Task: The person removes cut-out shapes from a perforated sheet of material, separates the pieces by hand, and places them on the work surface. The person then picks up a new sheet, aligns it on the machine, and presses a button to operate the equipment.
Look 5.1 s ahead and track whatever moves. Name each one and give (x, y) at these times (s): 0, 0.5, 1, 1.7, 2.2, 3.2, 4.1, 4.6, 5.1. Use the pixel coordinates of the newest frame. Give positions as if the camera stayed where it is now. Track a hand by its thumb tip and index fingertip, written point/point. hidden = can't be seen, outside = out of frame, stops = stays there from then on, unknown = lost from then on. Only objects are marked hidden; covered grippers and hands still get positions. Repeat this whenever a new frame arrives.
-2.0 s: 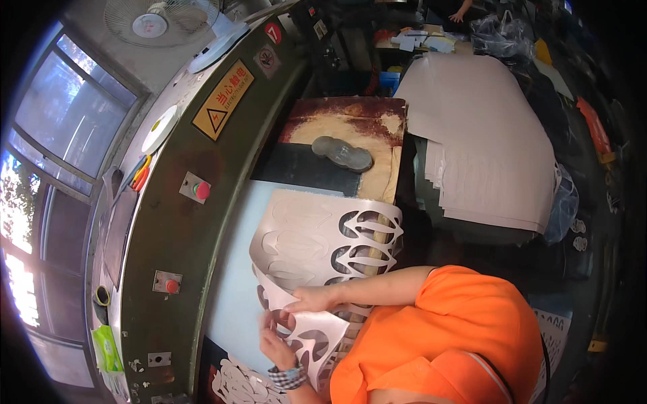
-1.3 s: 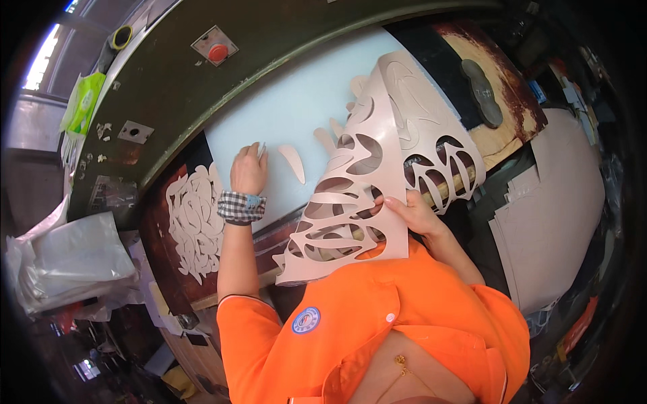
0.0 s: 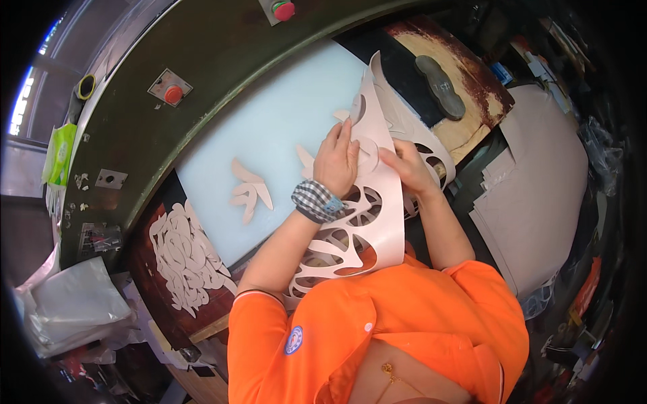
perforated pink sheet: (369, 187) (363, 176) (365, 170) (357, 176) (358, 181) (360, 193) (326, 172) (335, 178) (364, 162)
small cluster of pink cut-outs: (250, 190) (245, 176) (247, 179) (252, 172) (240, 175) (245, 173) hidden hidden hidden
left hand: (350, 142)/(347, 120) (277, 147)/(272, 137) (352, 108)/(356, 103) (253, 147)/(244, 131) (320, 147)/(325, 127) (301, 160)/(298, 136) (147, 212)/(144, 196) (294, 239)/(284, 234) (311, 205)/(300, 206)
right hand: (378, 152)/(367, 153) (383, 178)/(376, 184) (377, 176)/(369, 178) (373, 172)/(365, 175) (369, 160)/(356, 161) (397, 190)/(387, 187) (311, 199)/(312, 187) (370, 193)/(376, 182) (335, 158)/(332, 155)

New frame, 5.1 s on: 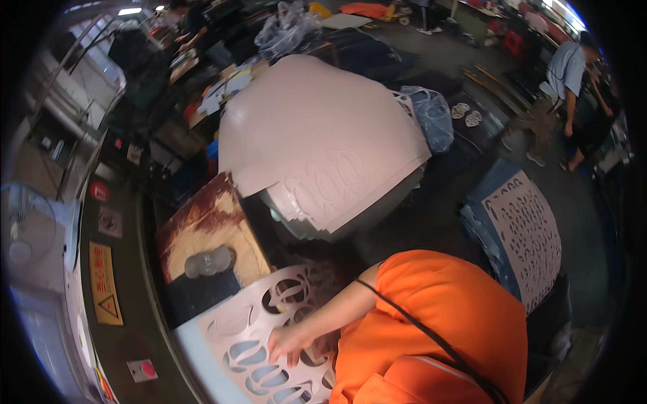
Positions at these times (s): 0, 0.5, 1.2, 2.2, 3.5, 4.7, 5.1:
perforated pink sheet: (278, 338) (279, 346) (286, 380) (285, 383) (272, 365) (280, 344) (278, 344)
handful of pink cut-out pieces: hidden hidden hidden (283, 399) (268, 339) (226, 353) (229, 335)
left hand: (318, 372)/(318, 380) (314, 373)/(315, 380) outside (288, 402)/(280, 401) (271, 333)/(258, 335) (223, 352)/(220, 348) (228, 328)/(223, 331)
right hand: (270, 364)/(270, 360) (264, 368)/(266, 367) (265, 347)/(272, 349) (293, 371)/(283, 363) (264, 321)/(268, 325) (240, 318)/(228, 314) (232, 328)/(234, 331)

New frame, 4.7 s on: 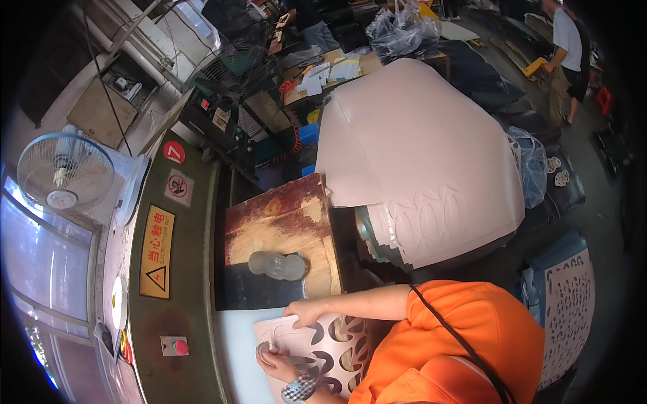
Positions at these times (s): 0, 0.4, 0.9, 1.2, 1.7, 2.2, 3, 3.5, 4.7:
handful of pink cut-out pieces: (267, 351) (276, 336) (274, 349) (292, 345) (283, 347) (285, 357) (295, 358) (300, 360) (294, 359)
left hand: (264, 351)/(262, 345) (279, 331)/(271, 329) (279, 354)/(266, 341) (301, 351)/(286, 339) (290, 352)/(280, 340) (299, 358)/(280, 352) (305, 358)/(286, 351) (319, 361)/(288, 352) (304, 357)/(294, 352)
right hand: (294, 324)/(282, 314) (283, 332)/(283, 334) (293, 333)/(277, 331) (293, 337)/(280, 337) (279, 340)/(266, 341) (284, 348)/(278, 347) (293, 355)/(289, 356) (299, 355)/(288, 353) (299, 357)/(287, 354)

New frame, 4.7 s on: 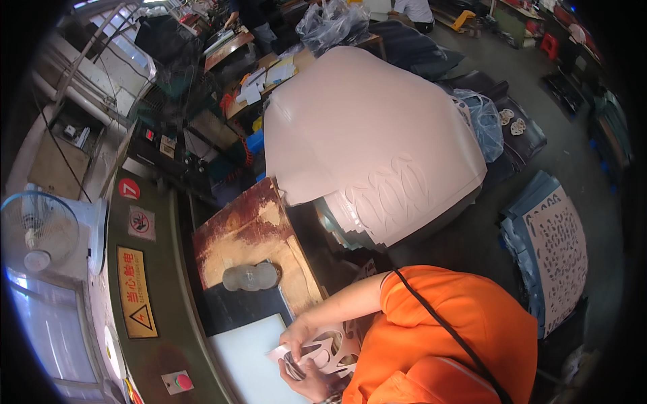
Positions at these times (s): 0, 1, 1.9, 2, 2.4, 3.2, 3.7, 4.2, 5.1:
perforated pink sheet: (334, 353) (336, 387) (336, 383) (337, 384) (337, 383) (364, 374) (322, 366) (355, 357) (513, 284)
handful of pink cut-out pieces: (293, 366) (305, 368) (303, 392) outside (287, 378) outside hidden hidden hidden
left hand: (302, 360)/(291, 359) (310, 361)/(289, 365) (301, 391)/(284, 388) outside (292, 371)/(275, 368) outside (324, 361)/(308, 358) (350, 357)/(336, 357) (516, 317)/(513, 317)
right hand: (299, 363)/(287, 362) (299, 348)/(288, 354) (302, 342)/(289, 349) (301, 343)/(287, 349) (300, 348)/(287, 358) (308, 322)/(302, 325) (305, 341)/(309, 338) (362, 329)/(366, 332) (525, 243)/(520, 240)

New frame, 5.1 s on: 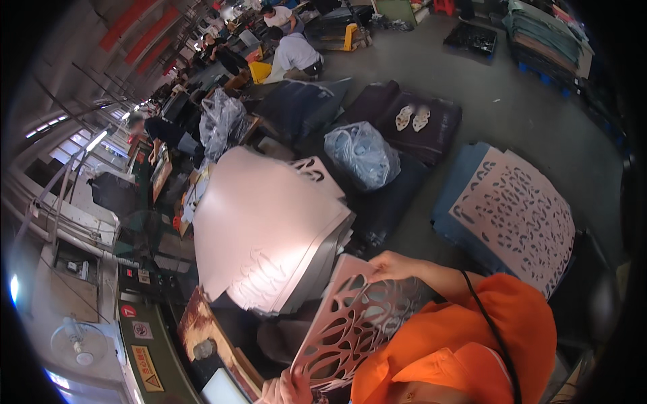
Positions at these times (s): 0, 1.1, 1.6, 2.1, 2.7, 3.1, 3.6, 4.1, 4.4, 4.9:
perforated pink sheet: (349, 328) (390, 194) (487, 230) (538, 206) (507, 163) stops
large smooth pink sheet: (265, 227) (265, 227) (265, 227) (265, 227) (265, 227) (265, 227) (267, 226) (267, 215) (266, 202) (272, 214)
left hand: (298, 365)/(287, 366) (304, 174)/(297, 181) (424, 181)/(423, 174) (483, 136)/(479, 137) (425, 227)/(420, 228) (345, 232)/(338, 233) (336, 243)/(340, 241) (309, 226)/(304, 233) (304, 212)/(288, 211) (336, 239)/(349, 245)
right hand: (367, 283)/(365, 280) (491, 201)/(493, 203) (578, 273)/(582, 277) (595, 173)/(603, 168) (506, 262)/(506, 265) (499, 170)/(498, 171) (413, 189)/(413, 187) (374, 182)/(374, 181) (357, 173)/(359, 178) (306, 177)/(310, 189)

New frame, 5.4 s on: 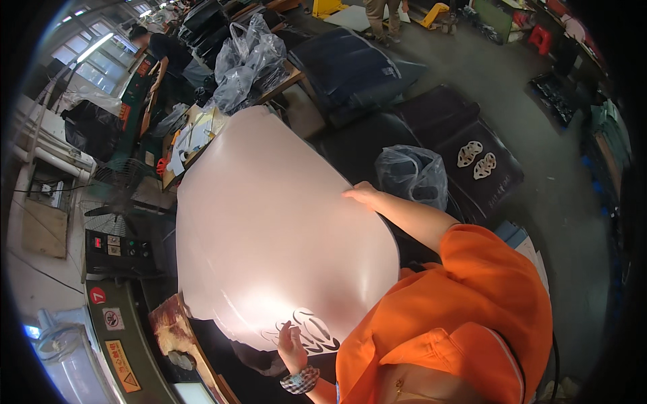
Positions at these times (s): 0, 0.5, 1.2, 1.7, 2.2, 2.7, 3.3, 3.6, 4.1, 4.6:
large smooth pink sheet: (283, 232) (289, 230) (293, 244) (308, 261) (410, 268) (494, 357) outside outside outside outside
left hand: (293, 330)/(288, 323) (254, 316)/(241, 316) (250, 323)/(245, 325) (227, 330)/(239, 329) (250, 367)/(258, 361) outside outside outside outside outside
right hand: (340, 194)/(348, 195) (337, 193)/(350, 189) (341, 212)/(361, 224) (387, 208)/(390, 219) (457, 194)/(452, 198) (538, 205)/(524, 194) (531, 291)/(515, 287) (484, 371)/(470, 365) outside outside/(215, 393)

